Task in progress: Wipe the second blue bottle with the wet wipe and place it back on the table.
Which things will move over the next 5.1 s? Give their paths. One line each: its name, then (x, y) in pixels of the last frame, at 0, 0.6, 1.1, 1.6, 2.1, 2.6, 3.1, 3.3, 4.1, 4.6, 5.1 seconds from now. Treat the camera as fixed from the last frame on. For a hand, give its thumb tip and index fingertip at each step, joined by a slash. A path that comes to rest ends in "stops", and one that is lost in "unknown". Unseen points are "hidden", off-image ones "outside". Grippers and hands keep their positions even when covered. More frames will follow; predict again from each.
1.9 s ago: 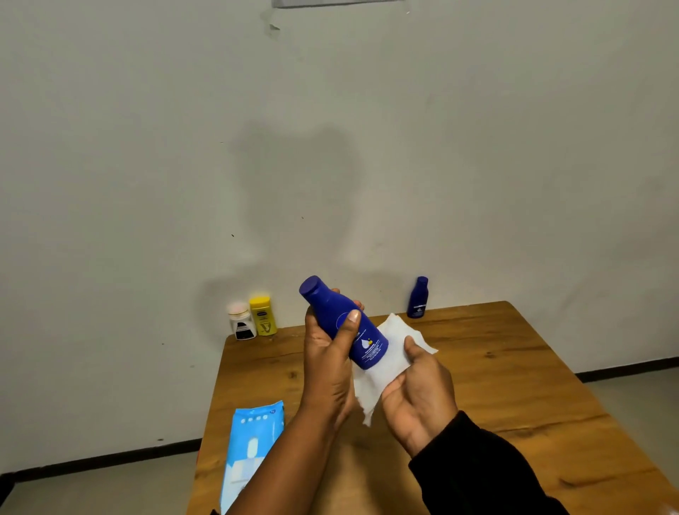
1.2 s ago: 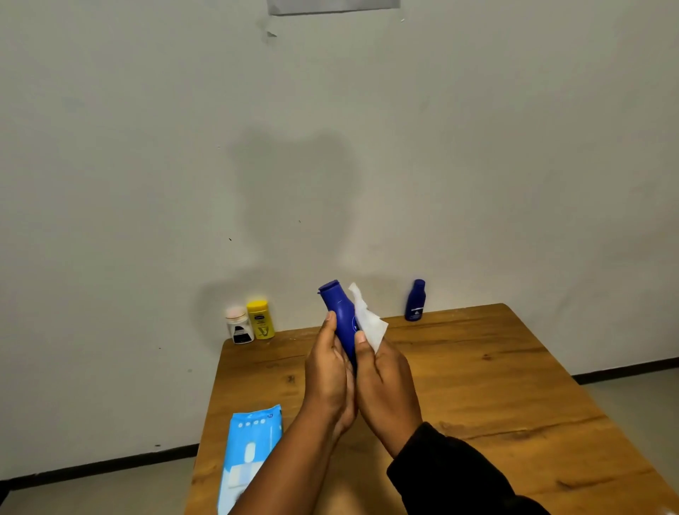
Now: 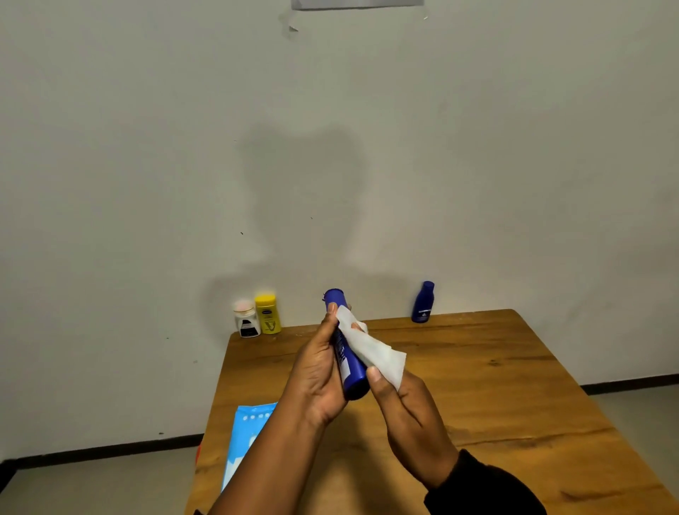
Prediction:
blue Nivea lotion bottle: (346, 348) (345, 348) (341, 327) (346, 317) (367, 318) (365, 328) (367, 325) (363, 346) (377, 324) (356, 321) (361, 308)
white wet wipe: (373, 349) (382, 345) (363, 359) (376, 332) (385, 298) (415, 285) (392, 273) (360, 286) (395, 279) (391, 317) (402, 312)
left hand: (340, 313)/(361, 315) (345, 324)/(354, 322) (335, 326)/(353, 325) (355, 322)/(344, 286) (382, 323)/(355, 273) (400, 333)/(363, 286) (398, 329)/(371, 284) (375, 326)/(376, 296) (374, 311)/(371, 288) (361, 315)/(362, 310) (368, 303)/(365, 300)
right hand: (366, 371)/(358, 340) (378, 364)/(367, 337) (352, 403)/(351, 345) (367, 343)/(355, 312) (376, 310)/(365, 282) (419, 287)/(403, 273) (384, 286)/(375, 271) (370, 317)/(355, 283) (388, 295)/(374, 278) (384, 332)/(389, 293) (393, 339)/(407, 296)

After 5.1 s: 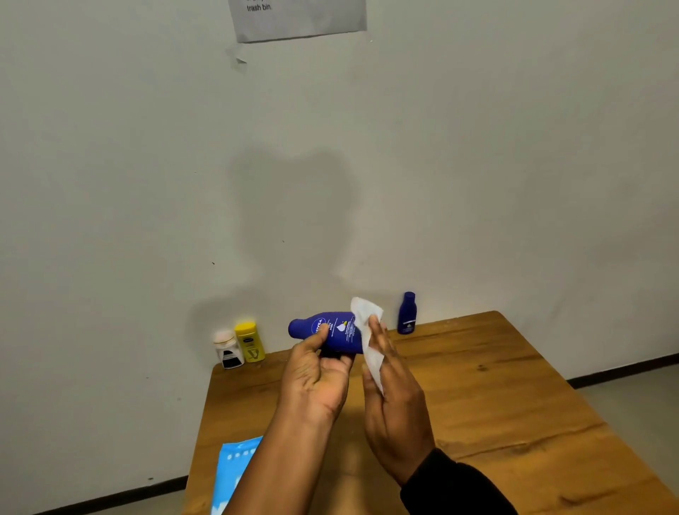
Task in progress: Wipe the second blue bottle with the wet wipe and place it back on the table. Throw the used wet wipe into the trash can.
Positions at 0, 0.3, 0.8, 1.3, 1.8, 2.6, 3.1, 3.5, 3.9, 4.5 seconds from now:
blue Nivea lotion bottle: (332, 332) (354, 316) (402, 293) (432, 301) (432, 308) (428, 307) stops
white wet wipe: (368, 336) (401, 314) (439, 337) (454, 332) (452, 334) (447, 335) (442, 335) (442, 336) (449, 340) (425, 345)
left hand: (338, 327)/(338, 322) (356, 312)/(337, 297) (405, 297)/(388, 279) (435, 305)/(420, 287) (427, 316)/(419, 302) (434, 326)/(421, 311) (426, 330)/(400, 311) (422, 330)/(397, 312) (417, 331)/(394, 325) (425, 322)/(424, 337)
right hand: (361, 365)/(372, 319) (392, 331)/(390, 309) (445, 320)/(430, 305) (438, 307)/(439, 295) (436, 315)/(433, 305) (430, 314)/(431, 308) (430, 313)/(432, 311) (430, 313)/(431, 310) (440, 313)/(443, 316) (423, 318)/(424, 321)

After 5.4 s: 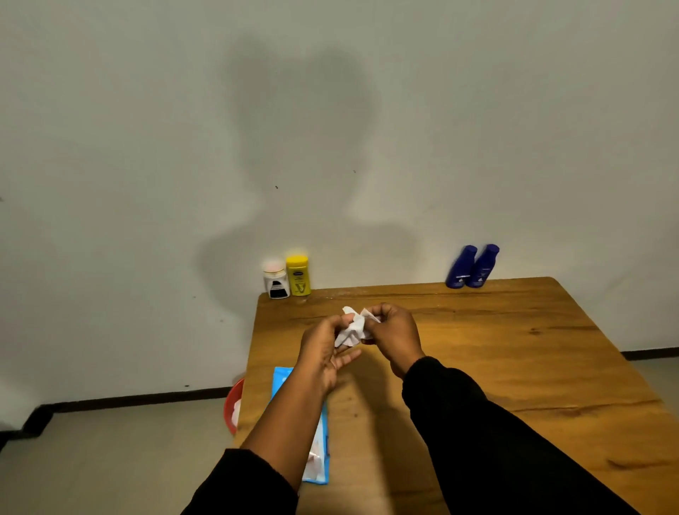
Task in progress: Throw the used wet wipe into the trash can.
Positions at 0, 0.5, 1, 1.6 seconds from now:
white wet wipe: (354, 327) (303, 346) (220, 351) (219, 372)
left hand: (351, 323)/(356, 319) (293, 345)/(294, 340) (209, 350)/(213, 354) (168, 373)/(175, 367)
right hand: (362, 321)/(360, 319) (306, 349)/(294, 347) (214, 356)/(216, 354) (221, 374)/(221, 373)

